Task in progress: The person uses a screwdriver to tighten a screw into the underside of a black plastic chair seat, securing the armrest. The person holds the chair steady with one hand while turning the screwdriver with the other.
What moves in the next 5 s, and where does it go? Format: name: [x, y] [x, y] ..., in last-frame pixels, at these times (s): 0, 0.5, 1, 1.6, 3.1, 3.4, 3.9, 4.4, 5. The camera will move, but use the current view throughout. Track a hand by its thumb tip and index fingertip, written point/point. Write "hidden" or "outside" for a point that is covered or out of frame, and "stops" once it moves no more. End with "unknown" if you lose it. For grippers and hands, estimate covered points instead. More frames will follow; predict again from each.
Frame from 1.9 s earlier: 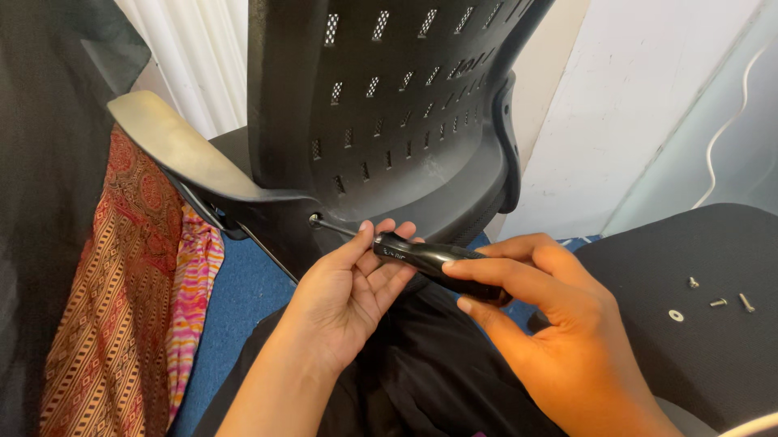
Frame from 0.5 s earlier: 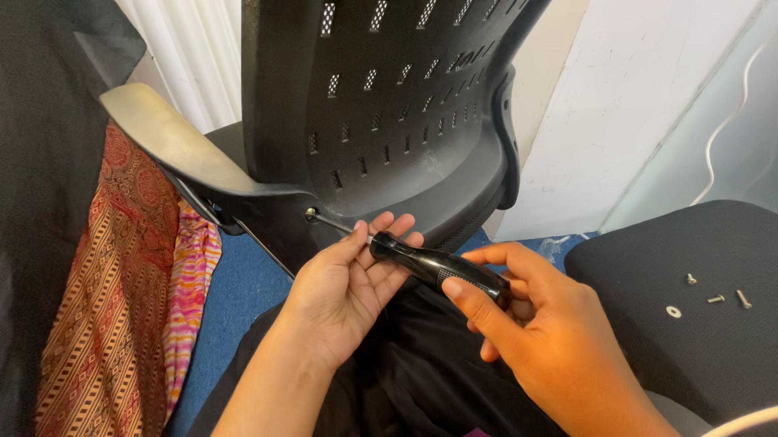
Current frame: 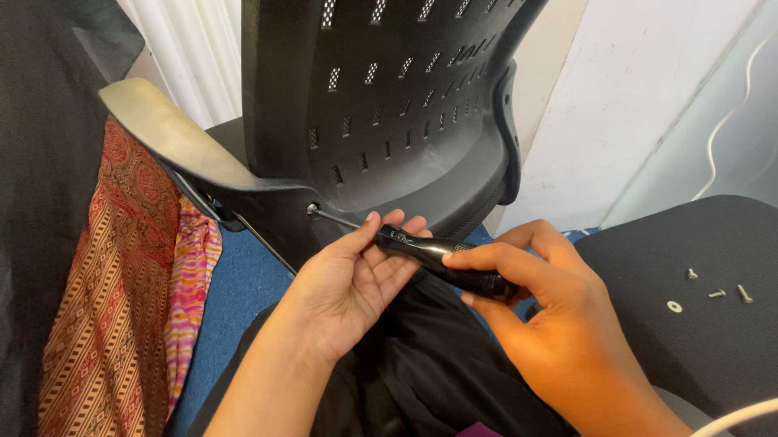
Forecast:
left hand: [370, 213]/[397, 217] [358, 215]/[391, 215] [362, 217]/[393, 218] [357, 211]/[398, 226] [346, 218]/[383, 215] [347, 213]/[387, 209] [356, 214]/[383, 214] [348, 213]/[384, 207] [358, 219]/[387, 215]
right hand: [469, 302]/[456, 263] [458, 293]/[470, 278] [445, 311]/[458, 254] [453, 299]/[463, 247] [462, 278]/[471, 253] [455, 289]/[463, 251] [458, 306]/[445, 251] [460, 298]/[463, 248] [463, 306]/[466, 232]

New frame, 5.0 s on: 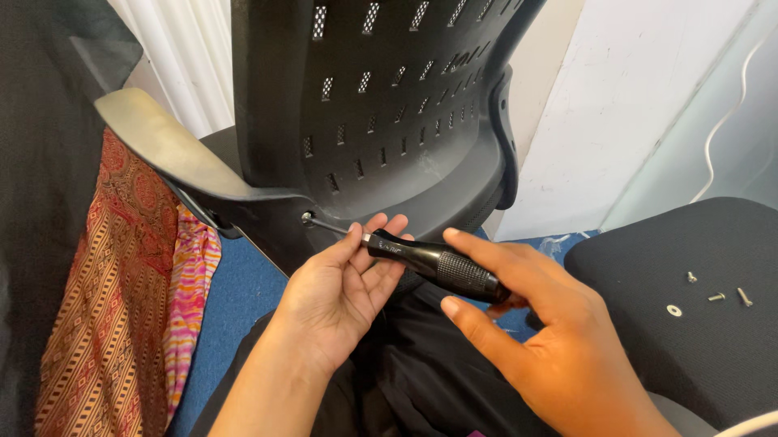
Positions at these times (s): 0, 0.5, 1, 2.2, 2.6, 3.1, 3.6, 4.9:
right hand: [458, 313]/[460, 239] [445, 315]/[454, 257] [448, 319]/[447, 249] [458, 294]/[465, 285] [460, 287]/[469, 230] [467, 276]/[484, 238] [474, 293]/[485, 252] [462, 288]/[479, 228]

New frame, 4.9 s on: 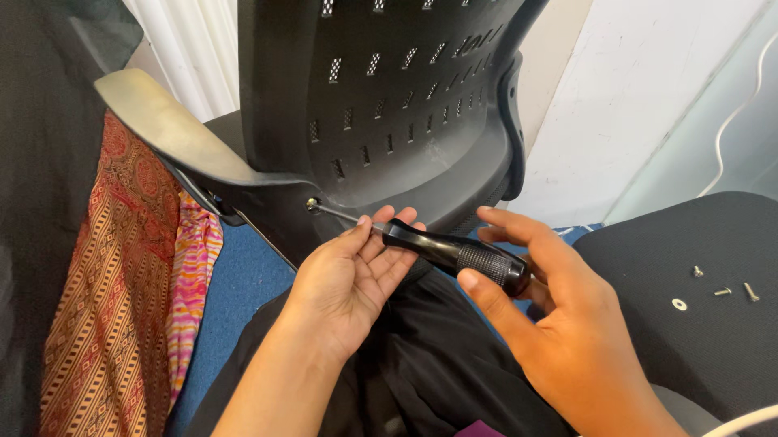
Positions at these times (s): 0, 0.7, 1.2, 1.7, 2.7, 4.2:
right hand: [472, 277]/[490, 217] [470, 292]/[457, 236] [467, 274]/[471, 256] [470, 292]/[452, 240] [466, 296]/[458, 249] [476, 260]/[483, 236]

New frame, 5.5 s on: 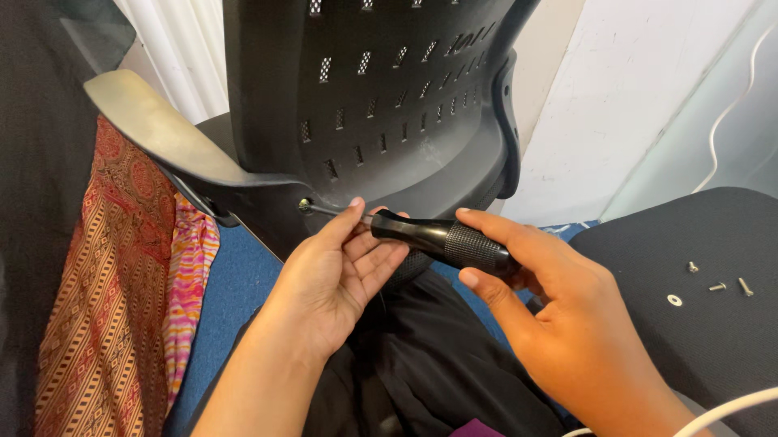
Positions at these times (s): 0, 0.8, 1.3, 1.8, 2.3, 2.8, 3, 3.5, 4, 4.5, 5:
black-handled screwdriver: [417, 234] [419, 253] [419, 255] [420, 247] [420, 256] [422, 236] [421, 236] [420, 233] [419, 227] [422, 241] [418, 237]
left hand: [354, 203]/[380, 214] [346, 213]/[382, 214] [341, 214]/[370, 214] [340, 214]/[373, 220] [351, 224]/[372, 220] [347, 212]/[375, 223] [356, 213]/[380, 219] [348, 214]/[370, 208] [354, 209]/[372, 212] [347, 218]/[372, 210] [355, 214]/[377, 213]
right hand: [468, 276]/[471, 216] [441, 289]/[443, 250] [452, 294]/[467, 231] [459, 285]/[464, 236] [477, 271]/[503, 247] [477, 269]/[491, 226] [478, 274]/[482, 232] [485, 250]/[489, 225] [482, 281]/[466, 237] [483, 253]/[479, 240] [471, 286]/[464, 236]

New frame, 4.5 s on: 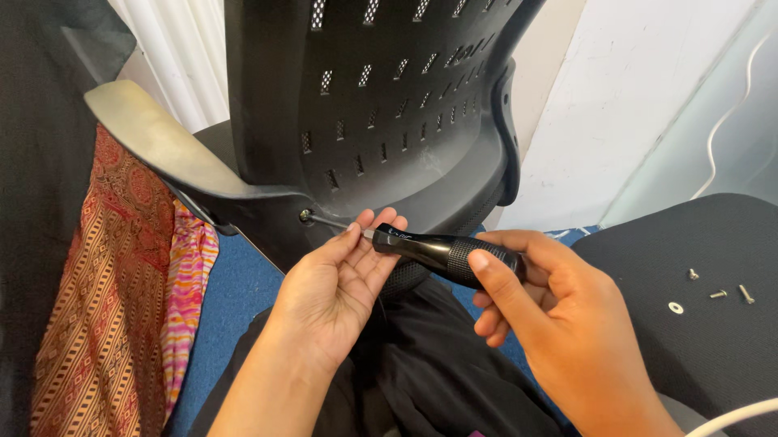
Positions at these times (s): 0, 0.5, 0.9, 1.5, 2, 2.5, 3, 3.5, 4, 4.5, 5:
right hand: [483, 261]/[479, 247] [471, 294]/[464, 245] [480, 266]/[476, 271] [458, 301]/[465, 243] [467, 283]/[476, 269] [466, 304]/[459, 246] [461, 293]/[471, 247] [465, 310]/[457, 258] [482, 273]/[487, 274] [462, 313]/[479, 245] [472, 285]/[475, 281]

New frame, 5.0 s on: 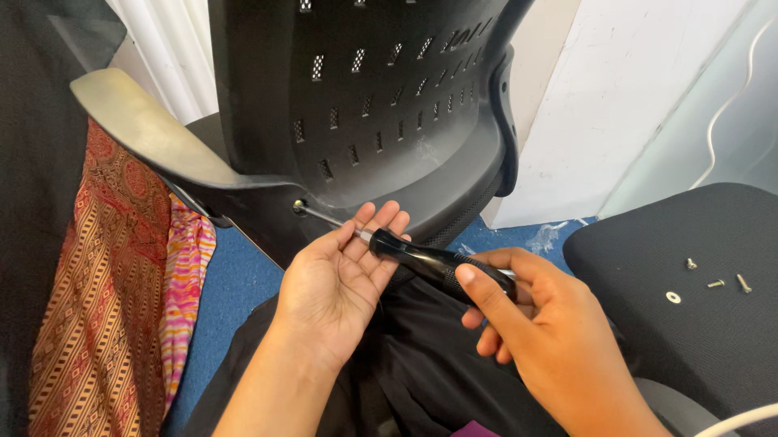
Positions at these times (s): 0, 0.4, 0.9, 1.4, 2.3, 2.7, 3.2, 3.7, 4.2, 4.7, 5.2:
black-handled screwdriver: [415, 256] [414, 252] [413, 253] [412, 251] [408, 266] [406, 261] [413, 257] [415, 262] [417, 271] [417, 272] [418, 264]
left hand: [348, 220]/[371, 209] [351, 219]/[377, 219] [346, 218]/[375, 209] [351, 219]/[375, 217] [345, 217]/[375, 211] [336, 215]/[370, 200] [349, 215]/[379, 211] [349, 219]/[382, 214] [355, 225]/[388, 221] [356, 220]/[389, 222] [351, 221]/[381, 228]
right hand: [469, 278]/[472, 274] [457, 304]/[462, 256] [465, 277]/[469, 260] [466, 307]/[455, 273] [465, 325]/[443, 278] [443, 307]/[461, 282] [461, 309]/[460, 253] [456, 292]/[466, 275] [447, 324]/[460, 265] [448, 325]/[459, 276] [450, 316]/[461, 257]

